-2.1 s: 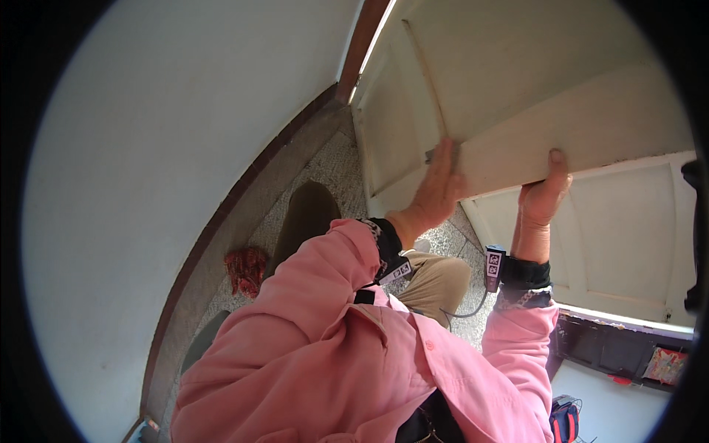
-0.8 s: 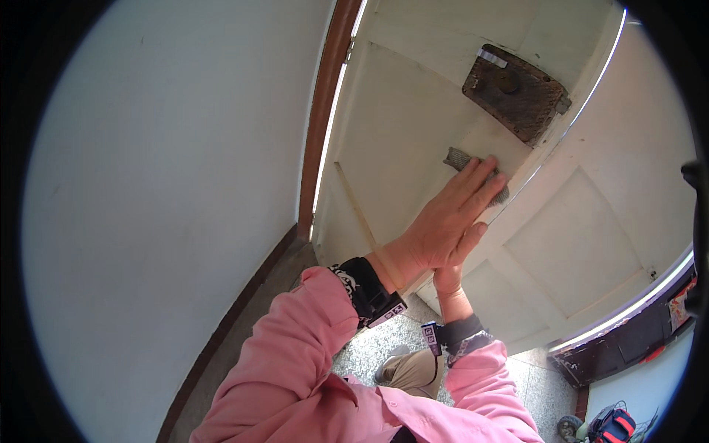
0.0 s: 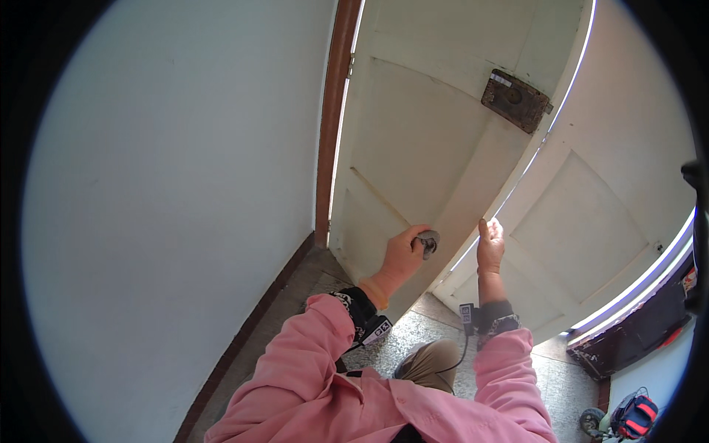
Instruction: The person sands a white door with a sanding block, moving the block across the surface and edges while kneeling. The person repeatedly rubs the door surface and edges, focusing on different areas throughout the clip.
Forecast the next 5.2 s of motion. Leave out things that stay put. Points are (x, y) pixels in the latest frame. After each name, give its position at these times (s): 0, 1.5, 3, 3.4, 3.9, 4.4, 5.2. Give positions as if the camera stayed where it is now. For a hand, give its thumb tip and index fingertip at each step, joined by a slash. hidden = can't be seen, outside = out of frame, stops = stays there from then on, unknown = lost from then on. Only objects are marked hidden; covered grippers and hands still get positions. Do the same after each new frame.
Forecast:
grey mesh scouring cloth: (427, 241) (423, 269) (337, 279) (340, 277) (328, 288) (338, 277) (344, 215)
white panelled door with rusty lock: (421, 138) (423, 169) stops
left hand: (418, 240)/(427, 228) (419, 261)/(418, 259) (335, 268)/(334, 278) (335, 269)/(334, 277) (334, 288)/(327, 283) (341, 277)/(336, 273) (345, 215)/(340, 213)
right hand: (482, 219)/(492, 218) (432, 249)/(424, 256) (413, 306)/(409, 312) (400, 322)/(397, 326) (379, 407)/(370, 404) (397, 399)/(392, 403) (436, 286)/(429, 293)

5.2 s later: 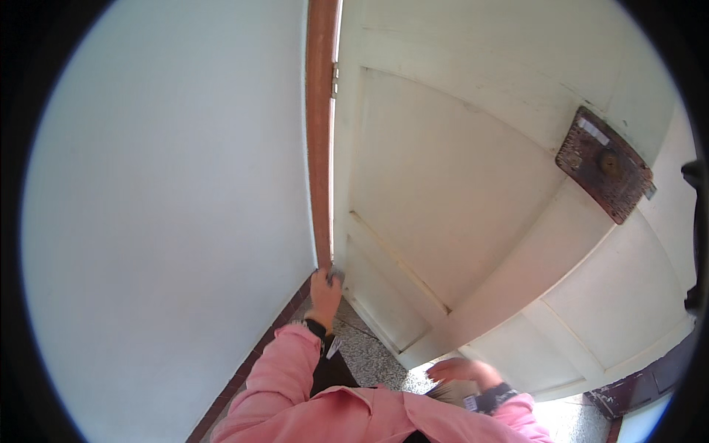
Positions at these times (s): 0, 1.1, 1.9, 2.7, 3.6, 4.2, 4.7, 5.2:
grey mesh scouring cloth: (333, 276) (364, 72) (546, 188) (465, 98) (433, 49) (544, 78) (384, 28) (439, 37)
white panelled door with rusty lock: (449, 183) (443, 191) (427, 186) (452, 199) (441, 195) (458, 202) (450, 190) (452, 195)
left hand: (335, 276)/(329, 274) (377, 76)/(360, 69) (544, 203)/(542, 167) (459, 103)/(458, 87) (434, 62)/(436, 46) (532, 117)/(545, 88) (403, 46)/(389, 27) (446, 71)/(436, 38)
right hand: (433, 372)/(426, 373) (564, 249)/(557, 237) (558, 247)/(556, 234) (559, 245)/(556, 234) (559, 246)/(555, 236) (561, 249)/(558, 239) (562, 250)/(558, 241) (568, 258)/(562, 246)

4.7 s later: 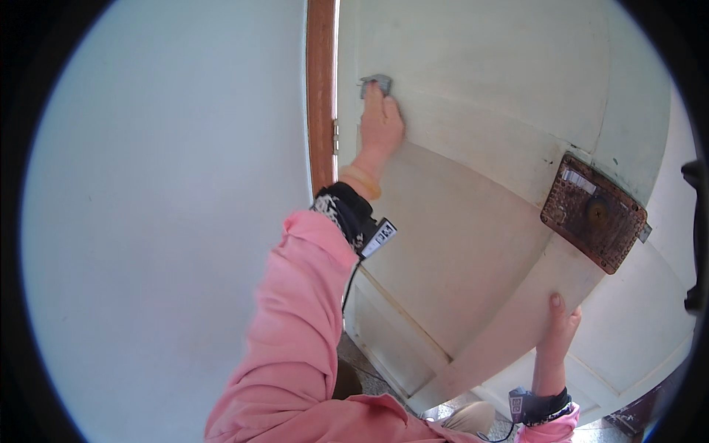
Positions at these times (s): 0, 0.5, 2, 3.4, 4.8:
grey mesh scouring cloth: (377, 85) (424, 92) (369, 113) (379, 128) (365, 124)
left hand: (394, 103)/(382, 83) (432, 127)/(422, 93) (396, 138)/(374, 114) (410, 148)/(383, 127) (389, 133)/(365, 126)

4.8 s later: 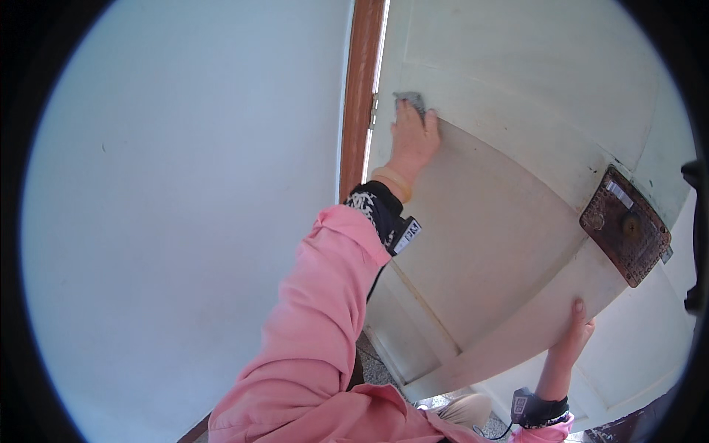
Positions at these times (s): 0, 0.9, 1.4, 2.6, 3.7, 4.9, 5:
grey mesh scouring cloth: (410, 102) (472, 102) (575, 160) (577, 160) (615, 313) (556, 281) (561, 279)
white panelled door with rusty lock: (476, 233) (485, 238) (469, 219) (470, 206) (482, 239) stops
left hand: (434, 115)/(409, 104) (491, 139)/(473, 104) (558, 226)/(574, 187) (563, 212)/(581, 177) (581, 334)/(595, 311) (570, 322)/(570, 304) (573, 317)/(570, 300)
right hand: (580, 300)/(576, 289) (574, 306)/(572, 297) (573, 305)/(572, 294) (572, 304)/(572, 293) (568, 316)/(569, 297) (588, 315)/(575, 293) (588, 316)/(576, 293)

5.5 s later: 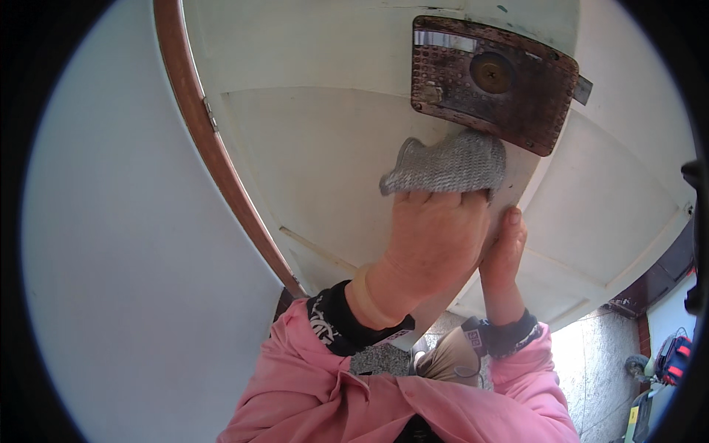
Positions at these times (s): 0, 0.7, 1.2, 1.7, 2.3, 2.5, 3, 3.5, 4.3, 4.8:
grey mesh scouring cloth: (446, 166) (391, 196) (405, 138) (352, 131) (255, 129) (284, 117) (244, 131) (288, 213) (345, 247) (379, 271)
white panelled door with rusty lock: (343, 183) (326, 179) (331, 174) (326, 180) (352, 170) (367, 170) (377, 163) (395, 175) (395, 183) (396, 182)
left hand: (473, 218)/(463, 207) (416, 227)/(408, 215) (444, 198)/(429, 151) (385, 166)/(368, 138) (278, 127)/(275, 131) (309, 130)/(297, 125) (251, 134)/(247, 134) (292, 220)/(290, 214) (347, 262)/(348, 260) (375, 276)/(377, 268)
right hand: (509, 208)/(486, 191) (512, 211)/(488, 193) (521, 211)/(493, 195) (522, 211)/(498, 194) (530, 214)/(509, 195) (535, 214)/(519, 194) (539, 217)/(536, 205) (557, 207)/(552, 197) (556, 207)/(544, 191) (551, 203)/(536, 185)

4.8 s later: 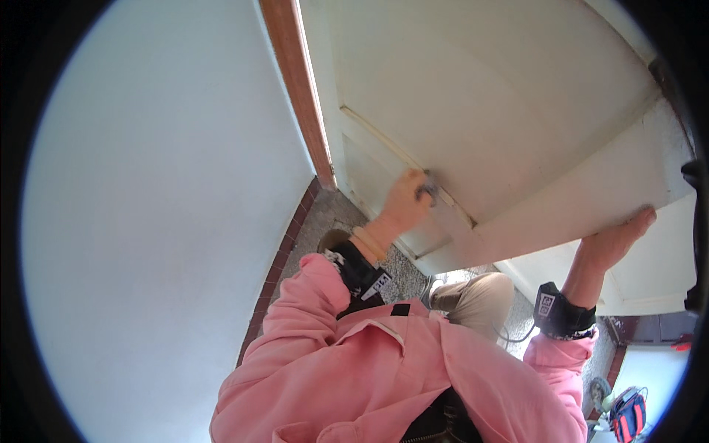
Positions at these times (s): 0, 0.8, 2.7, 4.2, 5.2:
grey mesh scouring cloth: (428, 189) (396, 159) (337, 115) (336, 111) (427, 198)
white panelled door with rusty lock: (487, 94) (495, 90) (487, 87) (486, 92) (459, 90)
left hand: (422, 194)/(427, 185) (390, 156)/(382, 141) (333, 125)/(335, 116) (342, 131)/(339, 108) (429, 198)/(430, 182)
right hand: (652, 218)/(638, 185) (650, 221)/(633, 189) (647, 237)/(632, 206) (646, 237)/(629, 209) (633, 207)/(610, 178)

